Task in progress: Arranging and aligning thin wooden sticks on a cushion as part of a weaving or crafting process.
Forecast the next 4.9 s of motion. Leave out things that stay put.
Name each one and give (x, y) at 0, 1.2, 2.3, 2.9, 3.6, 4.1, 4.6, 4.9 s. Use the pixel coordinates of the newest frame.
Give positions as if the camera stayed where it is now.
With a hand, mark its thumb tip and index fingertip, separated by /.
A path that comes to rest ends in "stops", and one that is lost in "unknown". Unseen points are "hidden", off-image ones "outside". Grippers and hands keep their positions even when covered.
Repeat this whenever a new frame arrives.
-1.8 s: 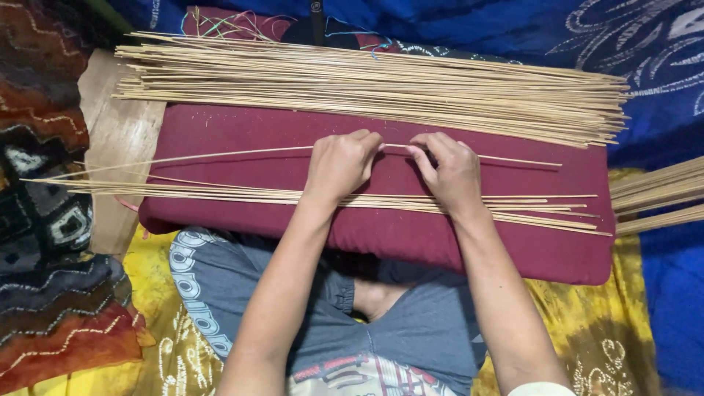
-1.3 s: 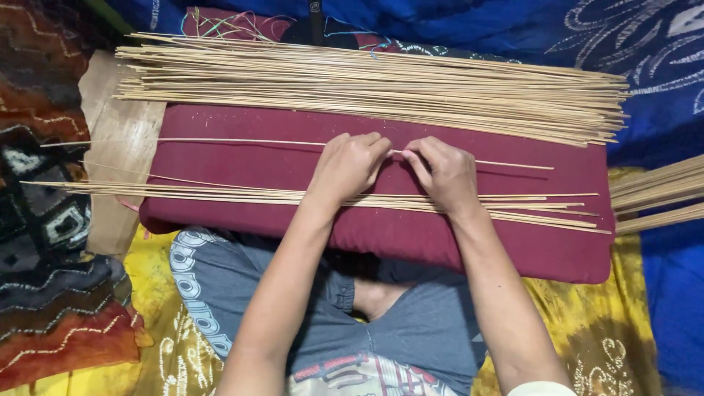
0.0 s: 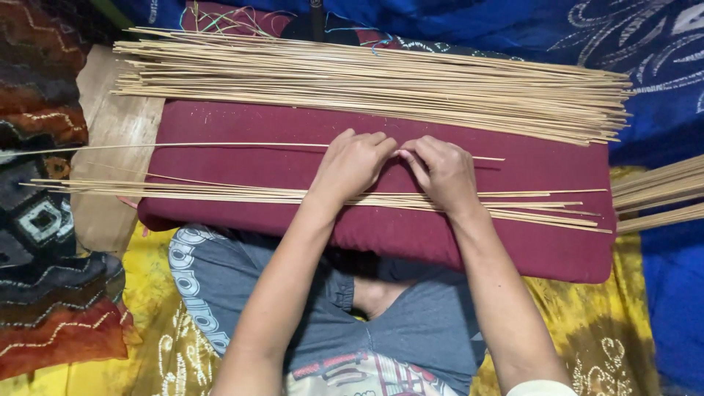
single thin wooden stick: (242, 144) (206, 131) (209, 126) (296, 149) hidden hidden hidden hidden
small bundle of thin wooden sticks: (319, 197) (319, 197) (319, 197) (319, 197) (330, 205) (328, 202) (702, 55) outside
left hand: (390, 149)/(388, 153) (391, 148)/(385, 150) (377, 135)/(377, 130) (351, 157)/(353, 155) (328, 214)/(321, 203) (326, 209)/(317, 200) (400, 206)/(404, 176) (498, 229)/(506, 167)
right hand: (404, 154)/(404, 152) (405, 151)/(409, 153) (468, 134)/(459, 134) (472, 172)/(464, 169) (469, 221)/(474, 213) (466, 226)/(473, 219) (639, 143)/(593, 139) (695, 176)/(612, 146)

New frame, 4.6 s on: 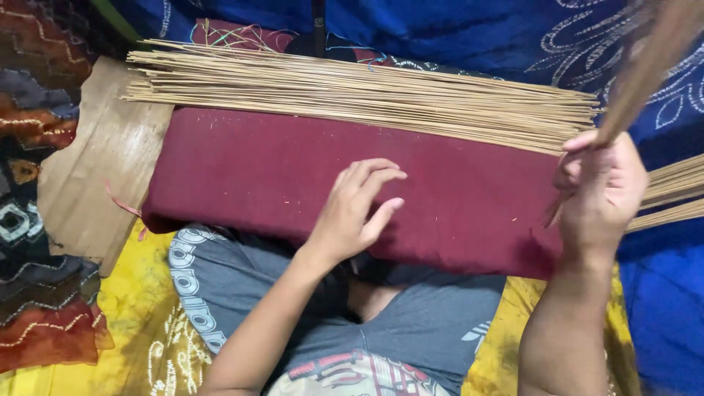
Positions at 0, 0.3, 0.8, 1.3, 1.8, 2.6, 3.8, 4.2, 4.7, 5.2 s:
small bundle of thin wooden sticks: (649, 66) (670, 133) (654, 123) (278, 99) (334, 182) stops
single thin wooden stick: hidden hidden hidden hidden hidden hidden hidden (323, 119) (281, 89) (250, 116)
left hand: (396, 205)/(401, 176) (488, 230)/(495, 172) (499, 224)/(495, 223) (499, 336)/(509, 307) (336, 188)/(340, 173) (334, 198)/(336, 191) (391, 103)/(396, 100) (399, 119)/(398, 116) (360, 91)/(353, 92) (377, 121)/(375, 117)
right hand: (608, 146)/(571, 145) (656, 174)/(586, 150) (523, 182)/(503, 185) (468, 210)/(466, 206) (484, 223)/(496, 199) (473, 215)/(476, 200) (443, 128)/(445, 121) (439, 122)/(444, 122) (450, 123)/(452, 123) (442, 127)/(441, 126)

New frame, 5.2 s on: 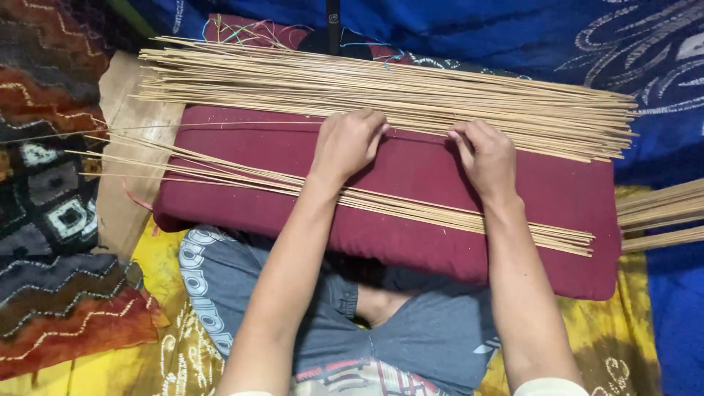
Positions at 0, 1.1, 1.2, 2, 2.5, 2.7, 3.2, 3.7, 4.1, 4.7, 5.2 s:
single thin wooden stick: (259, 122) (250, 146) (250, 121) (259, 114) (283, 126) (291, 144) (314, 133) (330, 127) (348, 136) (369, 137) (396, 137)
left hand: (385, 129)/(384, 125) (398, 143)/(406, 145) (400, 143)/(406, 145) (389, 136)/(400, 136) (388, 136)/(399, 135) (389, 141)/(403, 141) (387, 136)/(403, 134) (380, 136)/(396, 131) (388, 135)/(403, 135) stops
right hand: (452, 135)/(450, 134) (425, 153)/(422, 150) (428, 153)/(424, 150) (440, 151)/(440, 147) (445, 146)/(442, 145) (428, 150)/(426, 145) (442, 145)/(441, 140) (446, 148)/(445, 141) (434, 152)/(427, 147) (425, 155)/(418, 148) (429, 153)/(418, 144)

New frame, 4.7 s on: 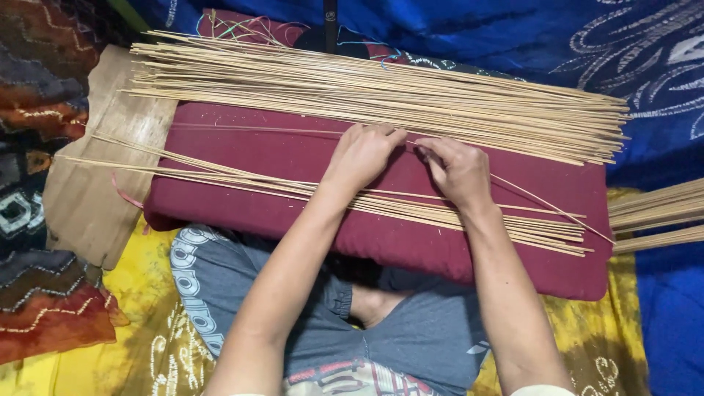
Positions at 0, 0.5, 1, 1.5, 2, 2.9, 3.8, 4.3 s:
single thin wooden stick: (368, 134) (396, 135) (437, 150) (471, 166) (505, 177) (550, 200) (586, 201) (557, 206)
left hand: (389, 137)/(406, 135) (389, 136)/(404, 134) (389, 143)/(408, 140) (392, 144)/(410, 142) (391, 136)/(408, 135) (380, 132)/(401, 129) (387, 134)/(404, 134) (361, 122)/(376, 125)
right hand: (425, 154)/(417, 146) (429, 152)/(418, 142) (421, 154)/(416, 147) (424, 153)/(420, 148) (428, 150)/(425, 144) (445, 144)/(439, 138) (427, 149)/(421, 143) (430, 143)/(428, 142)

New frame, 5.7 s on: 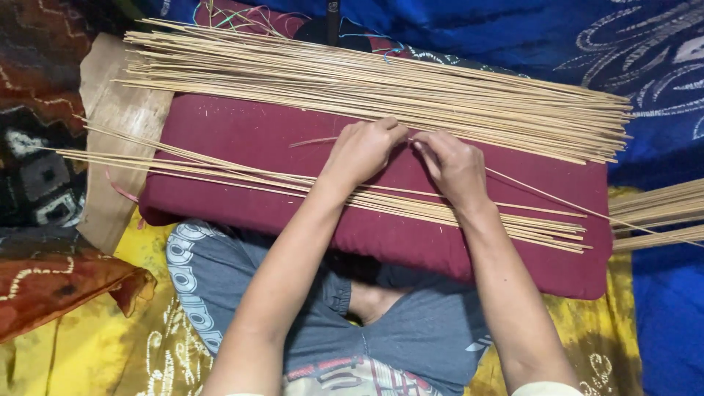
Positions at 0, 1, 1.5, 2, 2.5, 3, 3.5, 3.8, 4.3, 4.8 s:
single thin wooden stick: (517, 184) (467, 158) (426, 144) (390, 134) (357, 123) (332, 125) (312, 125) (290, 142) (267, 132) (263, 113)
left hand: (392, 135)/(402, 138) (392, 135)/(400, 139) (396, 137)/(399, 142) (398, 138)/(399, 139) (399, 136)/(397, 135) (390, 132)/(389, 133) (394, 138)/(392, 137) (382, 131)/(387, 130) (394, 142)/(396, 144) (399, 142)/(396, 142)
right hand: (419, 147)/(414, 142) (419, 147)/(417, 143) (419, 145)/(418, 144) (420, 147)/(418, 146) (423, 145)/(420, 144) (424, 143)/(421, 140) (423, 147)/(420, 144) (431, 142)/(429, 138) (419, 151)/(415, 148) (418, 149)/(417, 147)

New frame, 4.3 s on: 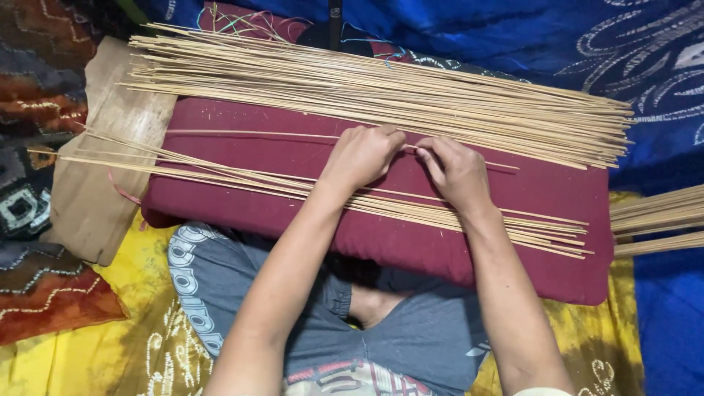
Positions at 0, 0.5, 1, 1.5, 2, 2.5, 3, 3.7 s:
single thin wooden stick: (269, 133) (266, 114) (244, 148) (226, 145) (257, 120) (330, 177) hidden hidden
left hand: (396, 144)/(398, 146) (401, 144)/(398, 144) (388, 138)/(390, 141) (392, 141)/(394, 140) (362, 145)/(363, 141) (338, 203)/(335, 179) (351, 146)/(363, 139) (385, 114)/(385, 110)
right hand: (421, 153)/(417, 150) (420, 151)/(419, 149) (432, 148)/(433, 147) (427, 146)/(427, 144) (482, 163)/(479, 158) (499, 231)/(508, 205) (479, 159)/(476, 153) (464, 131)/(472, 129)

